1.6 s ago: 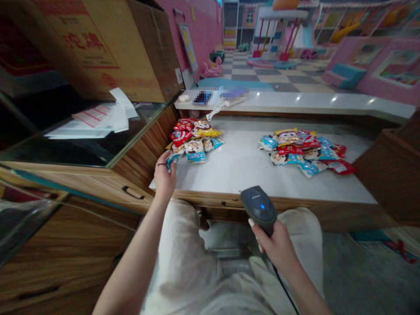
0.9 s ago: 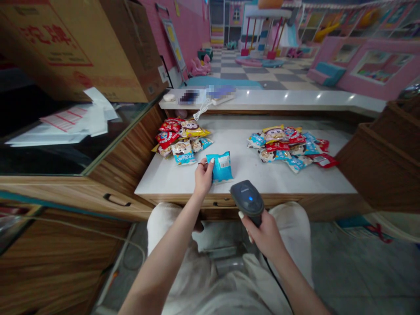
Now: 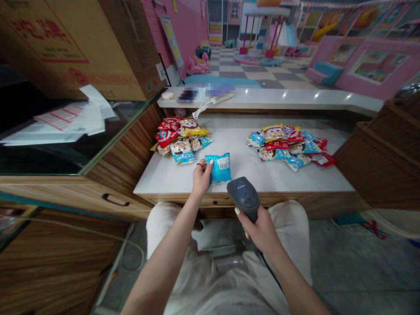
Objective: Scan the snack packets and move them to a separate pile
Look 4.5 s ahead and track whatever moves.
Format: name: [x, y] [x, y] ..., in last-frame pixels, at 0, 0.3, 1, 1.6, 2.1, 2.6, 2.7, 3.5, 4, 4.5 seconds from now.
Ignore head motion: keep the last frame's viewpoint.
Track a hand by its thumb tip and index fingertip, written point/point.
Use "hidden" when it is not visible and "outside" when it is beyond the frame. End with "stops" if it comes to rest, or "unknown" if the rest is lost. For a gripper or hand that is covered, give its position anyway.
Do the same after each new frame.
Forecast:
gray handheld barcode scanner: [243, 196] [256, 199] [271, 198] [268, 198] [258, 200] [255, 202] [253, 202] [240, 199] [240, 200] [257, 200]
blue snack packet: [219, 167] [223, 157] [267, 154] [269, 150] stops
blue snack packet: [182, 152] [182, 152] [182, 152] [182, 152] [187, 153] [188, 157] [198, 159] [216, 165] [216, 165] [240, 152]
left hand: [214, 161]/[212, 162] [218, 151]/[217, 153] [263, 162]/[268, 152] [249, 161]/[253, 147] [195, 161]/[188, 147] [181, 154]/[187, 149] [184, 153]/[195, 151] [216, 165]/[211, 164] [216, 166]/[211, 164] [236, 157]/[235, 149]
right hand: [237, 211]/[241, 216] [249, 213]/[251, 219] [263, 211]/[262, 215] [258, 210]/[262, 220] [247, 214]/[252, 225] [246, 216]/[248, 222] [245, 216]/[246, 220] [236, 214]/[237, 217] [236, 214]/[239, 219] [250, 214]/[253, 220]

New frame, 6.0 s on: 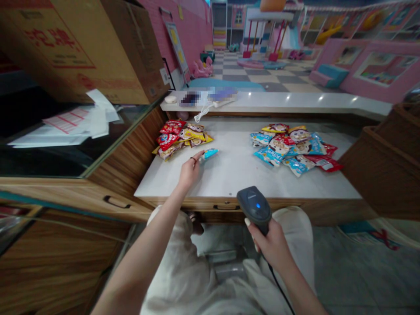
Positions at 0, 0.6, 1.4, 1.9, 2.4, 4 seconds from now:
gray handheld barcode scanner: [255, 207] [245, 205] [232, 199] [234, 200] [261, 205] [258, 207]
blue snack packet: [208, 156] [219, 165] [219, 166] [219, 166] [244, 152] [274, 140]
yellow snack packet: [197, 136] [197, 136] [197, 136] [197, 136] [197, 136] [196, 154]
left hand: [204, 161]/[203, 154] [214, 167]/[213, 161] [215, 173]/[214, 163] [214, 173]/[213, 163] [239, 160]/[240, 149] [197, 162]/[202, 151]
right hand: [246, 220]/[247, 225] [238, 220]/[239, 222] [227, 214]/[227, 216] [229, 216]/[230, 218] [253, 219]/[256, 226] [248, 220]/[254, 232]

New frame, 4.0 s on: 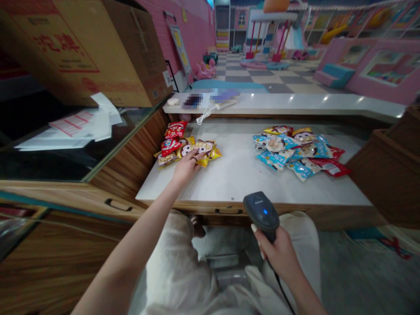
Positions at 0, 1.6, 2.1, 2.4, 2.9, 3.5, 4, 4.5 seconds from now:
gray handheld barcode scanner: [261, 213] [244, 211] [258, 212] [266, 211] [258, 213] [253, 213] [237, 212] [247, 212]
yellow snack packet: [198, 157] [219, 172] [236, 152] [258, 156] [254, 159] stops
yellow snack packet: [209, 150] [209, 150] [209, 150] [209, 150] [210, 152] [216, 173] stops
left hand: [199, 165]/[205, 153] [208, 166]/[208, 167] [236, 156]/[234, 153] [265, 164]/[262, 151] [215, 159]/[217, 148] [210, 166]/[212, 165] [214, 167]/[214, 166] [213, 167]/[214, 166]
right hand: [251, 227]/[257, 239] [240, 228]/[240, 230] [251, 228]/[254, 233] [257, 227]/[260, 232] [249, 227]/[251, 232] [246, 228]/[247, 233] [233, 229]/[234, 231] unknown

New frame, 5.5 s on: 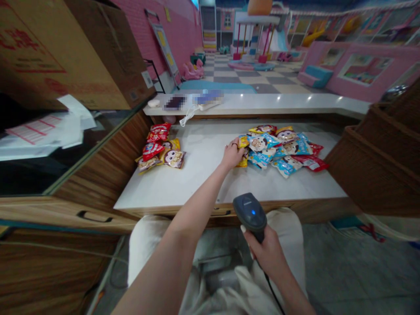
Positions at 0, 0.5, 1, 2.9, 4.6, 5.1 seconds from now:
gray handheld barcode scanner: [250, 214] [238, 216] hidden [224, 210] [232, 216] [231, 217]
yellow snack packet: [241, 143] [214, 153] stops
yellow snack packet: [173, 159] [177, 159] [184, 164] [204, 182] [242, 149] [242, 149]
left hand: [241, 148]/[239, 137] [186, 164]/[181, 150] [191, 167]/[190, 158] [200, 178]/[200, 175] [161, 157]/[154, 145] [146, 150]/[148, 145]
right hand: [244, 229]/[244, 232] [231, 233]/[233, 237] unknown

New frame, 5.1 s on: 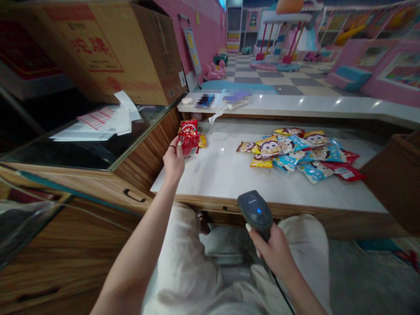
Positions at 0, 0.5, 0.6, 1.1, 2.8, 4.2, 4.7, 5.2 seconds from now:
gray handheld barcode scanner: [255, 212] [252, 209] [248, 208] [242, 208] [264, 212] [248, 206] [242, 202] [244, 205]
red snack packet: [187, 144] [222, 171] [221, 172] [222, 172] [256, 142] stops
yellow snack packet: [179, 154] [179, 154] [179, 154] [179, 154] [179, 154] [228, 174] stops
left hand: [182, 141]/[182, 137] [213, 164]/[214, 167] [213, 165]/[214, 167] [212, 165]/[214, 168] [220, 158]/[218, 142] [224, 169]/[221, 166] [218, 168]/[219, 168] [218, 167]/[220, 168]
right hand: [247, 225]/[248, 231] [245, 225]/[245, 227] [242, 224]/[243, 228] [237, 223]/[237, 225] [256, 225]/[256, 231] [242, 222]/[245, 227] [238, 219]/[238, 220] [240, 221]/[242, 228]

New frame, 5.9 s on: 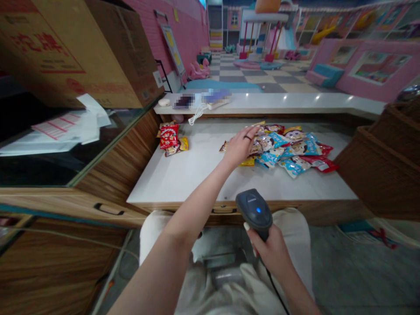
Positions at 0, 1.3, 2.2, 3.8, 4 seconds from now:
gray handheld barcode scanner: hidden [241, 214] [220, 208] [267, 207] [259, 207]
yellow snack packet: [256, 129] [255, 141] [255, 141] hidden hidden
red snack packet: [169, 136] [171, 144] [207, 168] [276, 137] [272, 137]
left hand: [251, 140]/[257, 130] [167, 148]/[167, 143] [195, 173]/[200, 169] [277, 150]/[277, 136] [245, 146]/[247, 134]

